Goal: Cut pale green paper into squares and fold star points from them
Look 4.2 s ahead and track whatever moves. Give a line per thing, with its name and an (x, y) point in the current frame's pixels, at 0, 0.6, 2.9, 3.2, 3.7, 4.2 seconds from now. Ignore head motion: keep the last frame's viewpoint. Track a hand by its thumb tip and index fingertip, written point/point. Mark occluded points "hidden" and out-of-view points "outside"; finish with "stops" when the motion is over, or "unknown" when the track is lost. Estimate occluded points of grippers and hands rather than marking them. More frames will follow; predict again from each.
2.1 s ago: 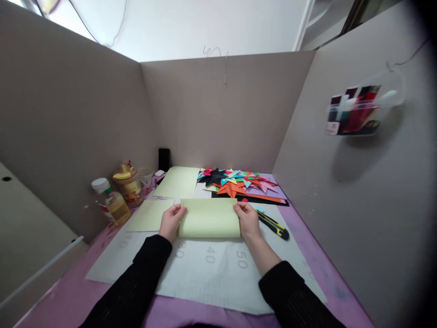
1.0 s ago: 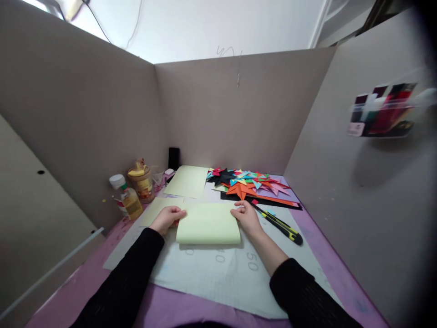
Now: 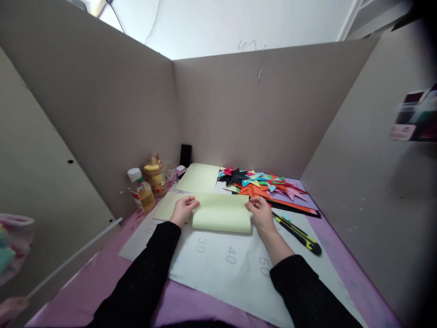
pale green paper sheet: (221, 213) (222, 213) (223, 220) (225, 221) stops
left hand: (200, 202)/(197, 202) (201, 204)/(199, 203) (211, 220)/(217, 207) (212, 220)/(218, 209) (217, 213)/(218, 210) (216, 214)/(217, 211)
right hand: (246, 203)/(251, 201) (247, 202)/(252, 200) (219, 255)/(219, 247) (194, 253)/(197, 244) (203, 262)/(204, 237) (247, 248)/(246, 240)

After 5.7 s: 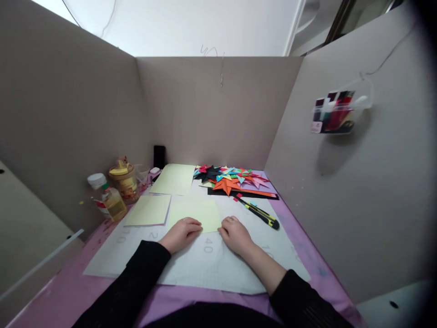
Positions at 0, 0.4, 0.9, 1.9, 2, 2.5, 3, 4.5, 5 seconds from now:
black and yellow utility knife: (262, 215) (262, 215) (262, 215) (262, 215) (262, 215) (262, 215) (262, 215) (259, 202) (227, 202)
right hand: (220, 227)/(221, 232) (219, 225)/(221, 231) (213, 242)/(209, 231) (195, 251)/(196, 230) (194, 251)/(196, 229) (210, 241)/(215, 226) (216, 241)/(213, 225) (263, 211)/(264, 204) (233, 209)/(233, 204)

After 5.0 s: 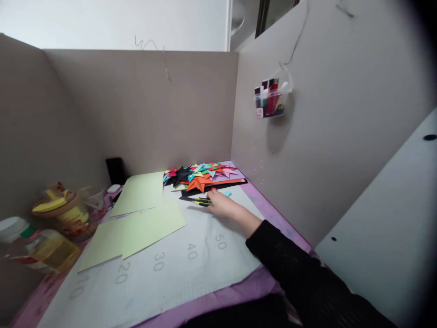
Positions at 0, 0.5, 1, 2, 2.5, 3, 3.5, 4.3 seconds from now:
black and yellow utility knife: (202, 201) (204, 203) (204, 211) (196, 215) (196, 215) (196, 216) (199, 214) (200, 214)
right hand: (210, 207)/(208, 201) (213, 209)/(206, 201) (213, 212)/(204, 206) (204, 213)/(193, 210) (203, 213)/(192, 210) (206, 214)/(193, 211) stops

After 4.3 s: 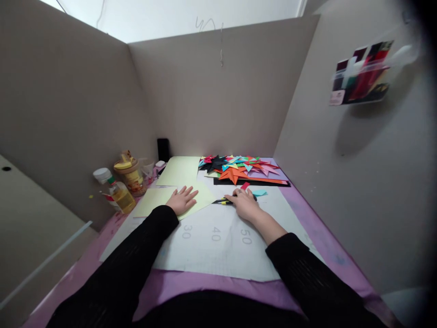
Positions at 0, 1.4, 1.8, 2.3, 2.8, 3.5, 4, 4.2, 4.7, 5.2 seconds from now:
black and yellow utility knife: (227, 201) (227, 206) (225, 203) (223, 205) (220, 207) (214, 209) (207, 213) (203, 216) (186, 228) (252, 195)
right hand: (236, 203)/(224, 196) (238, 205)/(224, 199) (235, 205)/(222, 199) (232, 205)/(220, 200) (230, 207)/(218, 202) (225, 210)/(212, 204) (219, 213)/(207, 207) (212, 216)/(201, 209) (196, 226)/(185, 222) (257, 195)/(249, 187)

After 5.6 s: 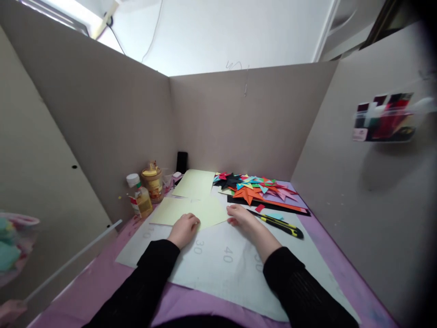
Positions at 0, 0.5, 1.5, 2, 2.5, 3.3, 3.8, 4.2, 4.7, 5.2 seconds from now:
pale green paper sheet: (207, 212) (208, 216) (211, 215) hidden hidden (198, 220) (204, 219) (220, 205) (215, 199) (216, 203)
stack of pale green paper squares: (168, 211) (173, 212) (196, 208) (210, 206) (212, 214) (224, 204) (218, 212) (231, 201) (216, 207) (216, 215)
left hand: (197, 223)/(200, 224) (168, 214)/(169, 209) unknown
right hand: (226, 208)/(227, 211) (229, 215)/(228, 215) (234, 219)/(230, 215) (228, 209)/(226, 205) (225, 216)/(224, 215) (235, 214)/(232, 209) (228, 219)/(225, 212) (235, 204)/(233, 200) (229, 205)/(229, 198) (228, 206)/(227, 201)

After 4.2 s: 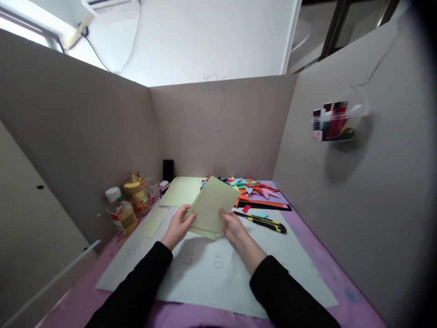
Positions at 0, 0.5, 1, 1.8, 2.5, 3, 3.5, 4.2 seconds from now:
pale green paper sheet: (206, 211) (201, 206) (202, 209) (202, 212) (201, 205) (201, 204) (202, 201) (198, 220)
stack of pale green paper squares: (214, 206) (202, 214) (203, 221) (202, 223) (201, 216) (201, 215) (203, 212) (199, 228)
left hand: (195, 214)/(195, 210) (191, 213)/(188, 205) (190, 213)/(190, 207) (187, 209)/(188, 205) (192, 205)/(193, 199) (191, 204)/(193, 197) (193, 215)/(196, 209) (191, 216)/(193, 210)
right hand: (221, 209)/(219, 205) (215, 210)/(215, 203) (214, 211)/(213, 206) (217, 207)/(214, 203) (211, 206)/(208, 199) (210, 204)/(207, 200) (212, 211)/(210, 207) (207, 228)/(205, 224)

